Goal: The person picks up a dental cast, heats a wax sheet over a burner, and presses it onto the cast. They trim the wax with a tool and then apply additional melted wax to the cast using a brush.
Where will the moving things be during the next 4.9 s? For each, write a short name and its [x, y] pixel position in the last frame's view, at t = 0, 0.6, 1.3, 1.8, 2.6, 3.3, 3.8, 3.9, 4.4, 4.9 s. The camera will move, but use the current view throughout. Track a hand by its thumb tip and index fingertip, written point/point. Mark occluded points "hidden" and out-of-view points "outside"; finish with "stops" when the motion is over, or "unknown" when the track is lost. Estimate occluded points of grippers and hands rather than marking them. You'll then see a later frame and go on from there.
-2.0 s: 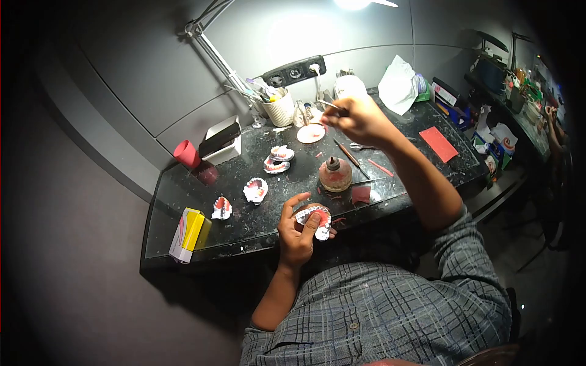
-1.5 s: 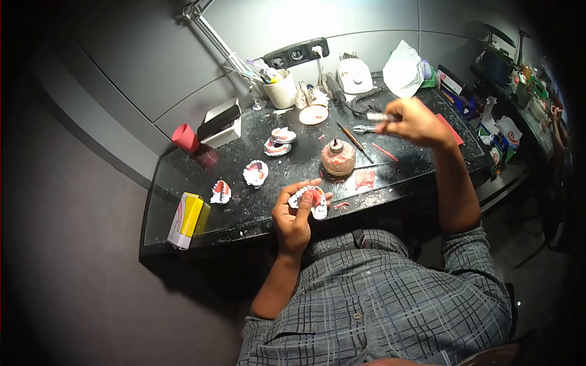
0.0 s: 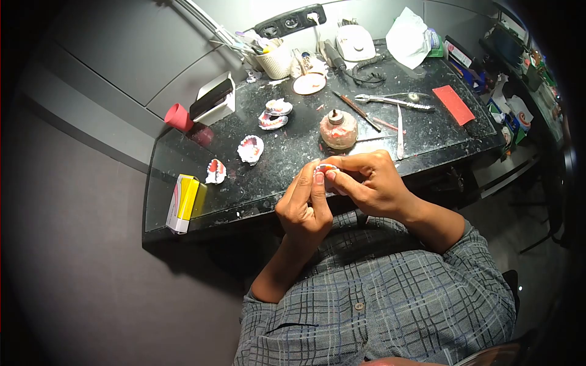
white dental cast with pink wax: [325, 173] [327, 180] [326, 173] [318, 172] [327, 173] [326, 175] [298, 163] [291, 159] [270, 120] [253, 115]
wooden-handled wax knife: [357, 110] [357, 110] [357, 110] [357, 110] [357, 110] [357, 110] [357, 110] [357, 110] [357, 110] [376, 112]
round wax-covered spirit burner: [339, 130] [339, 130] [339, 130] [339, 130] [339, 130] [339, 130] [338, 130] [332, 126] [320, 124] [320, 124]
left hand: [317, 171]/[315, 157] [319, 172]/[313, 155] [325, 175]/[308, 144] [304, 173]/[311, 148] [326, 176]/[321, 162] [325, 179]/[322, 165] [290, 165]/[303, 168] [284, 162]/[298, 166] [271, 127]/[261, 102] [287, 118]/[246, 97]
right hand: [332, 170]/[324, 163] [332, 165]/[326, 169] [335, 167]/[335, 172] [331, 169]/[331, 172] [336, 175]/[334, 156] [337, 175]/[333, 163] [349, 146]/[364, 131] [345, 141]/[358, 127] [362, 107]/[367, 102] [367, 106]/[373, 108]

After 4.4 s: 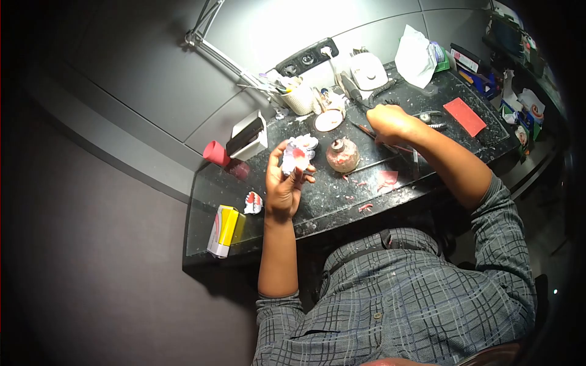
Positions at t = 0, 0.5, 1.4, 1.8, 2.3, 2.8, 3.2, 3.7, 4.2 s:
white dental cast with pink wax: [296, 157] [282, 153] stops
wooden-handled wax knife: [370, 134] [386, 140] [359, 115] [355, 115] stops
left hand: [296, 164]/[288, 141] [311, 154]/[274, 137] stops
right hand: [379, 136]/[383, 129] [381, 134]/[388, 135] [357, 121]/[352, 116] [358, 114]/[352, 109] [361, 104]/[355, 100] stops

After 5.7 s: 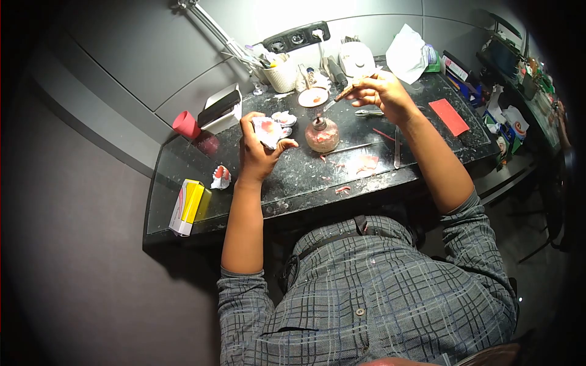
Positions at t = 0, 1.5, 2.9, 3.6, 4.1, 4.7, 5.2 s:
white dental cast with pink wax: [267, 131] [290, 142] stops
wooden-handled wax knife: [349, 90] [328, 112] [349, 94] [352, 88] [346, 93] [327, 113] [326, 112]
left hand: [300, 140]/[261, 114] [322, 168]/[286, 120] [322, 160]/[284, 119] [321, 158]/[284, 117] [321, 160]/[284, 117] [322, 164]/[286, 119] [321, 161]/[280, 121]
right hand: [357, 78]/[353, 80] [332, 109]/[326, 100] [351, 89]/[348, 86] [359, 75]/[356, 76] [355, 81]/[351, 83] [332, 108]/[328, 103] [332, 109]/[329, 102]

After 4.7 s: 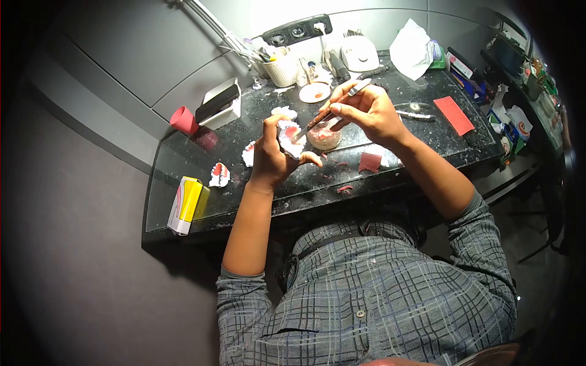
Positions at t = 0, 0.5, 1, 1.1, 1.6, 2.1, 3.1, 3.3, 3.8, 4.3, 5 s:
white dental cast with pink wax: [291, 138] [287, 138] [284, 137] [285, 137] [291, 137] [285, 136] [278, 129] [278, 126] [279, 123] [283, 126] [286, 126]
wooden-handled wax knife: [330, 110] [329, 109] [331, 109] [331, 109] [329, 111] [333, 107] [356, 87] [355, 82] [355, 80] [353, 89] [354, 90]
left hand: [323, 162]/[286, 116] [323, 159]/[280, 118] [321, 157]/[277, 118] [321, 157]/[278, 118] [322, 154]/[286, 116] [322, 155]/[279, 116] [306, 139]/[271, 111] [302, 139]/[269, 112] [311, 143]/[269, 108] [314, 149]/[273, 110] [315, 152]/[276, 110]
right hand: [335, 105]/[331, 99] [336, 105]/[332, 98] [339, 104]/[335, 98] [337, 104]/[333, 97] [335, 107]/[332, 99] [339, 104]/[336, 97] [359, 78]/[357, 77] [360, 75]/[357, 76] [362, 71]/[358, 72] [360, 79]/[359, 80] [363, 78]/[360, 79]

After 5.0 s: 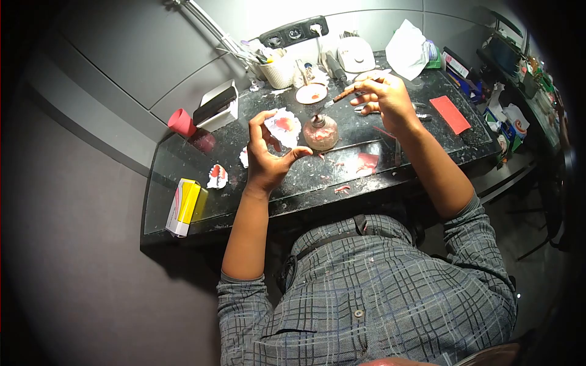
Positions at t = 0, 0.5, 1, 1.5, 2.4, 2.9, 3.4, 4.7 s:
white dental cast with pink wax: [283, 127] [287, 130] [288, 130] [283, 125] [280, 141] [288, 145] stops
wooden-handled wax knife: [350, 91] [335, 100] [338, 100] [349, 89] [348, 90] [326, 112] [317, 121] [318, 121]
left hand: [312, 152]/[273, 111] [310, 158]/[280, 112] [314, 159]/[281, 112] [286, 140]/[273, 107] [251, 118]/[280, 130] [266, 123]/[288, 131] [272, 124]/[293, 128] [268, 122]/[292, 125]
right hand: [359, 79]/[356, 79] [344, 92]/[338, 89] [345, 92]/[342, 88] [354, 81]/[352, 80] [354, 80]/[351, 79] [335, 104]/[332, 98] [325, 118]/[322, 111] [326, 119]/[322, 112]

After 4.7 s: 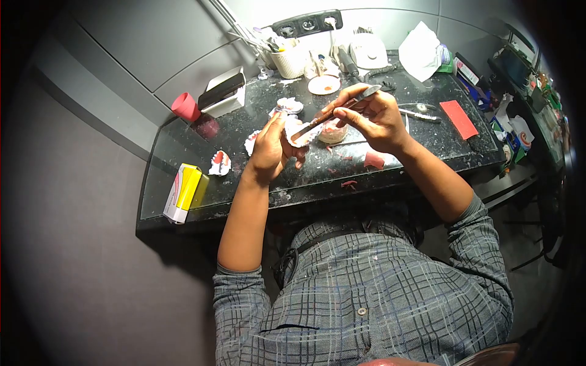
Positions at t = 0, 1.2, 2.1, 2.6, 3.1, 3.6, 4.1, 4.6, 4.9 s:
white dental cast with pink wax: [301, 132] [302, 142] [305, 148] [294, 130] [293, 115] [292, 121] [296, 124] [293, 119] [293, 118]
wooden-handled wax knife: [331, 113] [332, 120] [335, 125] [366, 72] [365, 80] [361, 84] [334, 108] stops
left hand: [279, 110]/[303, 115] [290, 116]/[306, 127] [300, 120]/[308, 133] [274, 107]/[292, 118] [266, 108]/[283, 108] [266, 112]/[289, 106] [272, 114]/[294, 108] [268, 113]/[289, 104] [266, 112]/[287, 104]
right hand: [340, 111]/[336, 103] [341, 112]/[339, 107] [342, 123]/[338, 116] [376, 67]/[374, 63] [374, 70]/[371, 68] [370, 74]/[368, 71] [345, 102]/[344, 92] stops

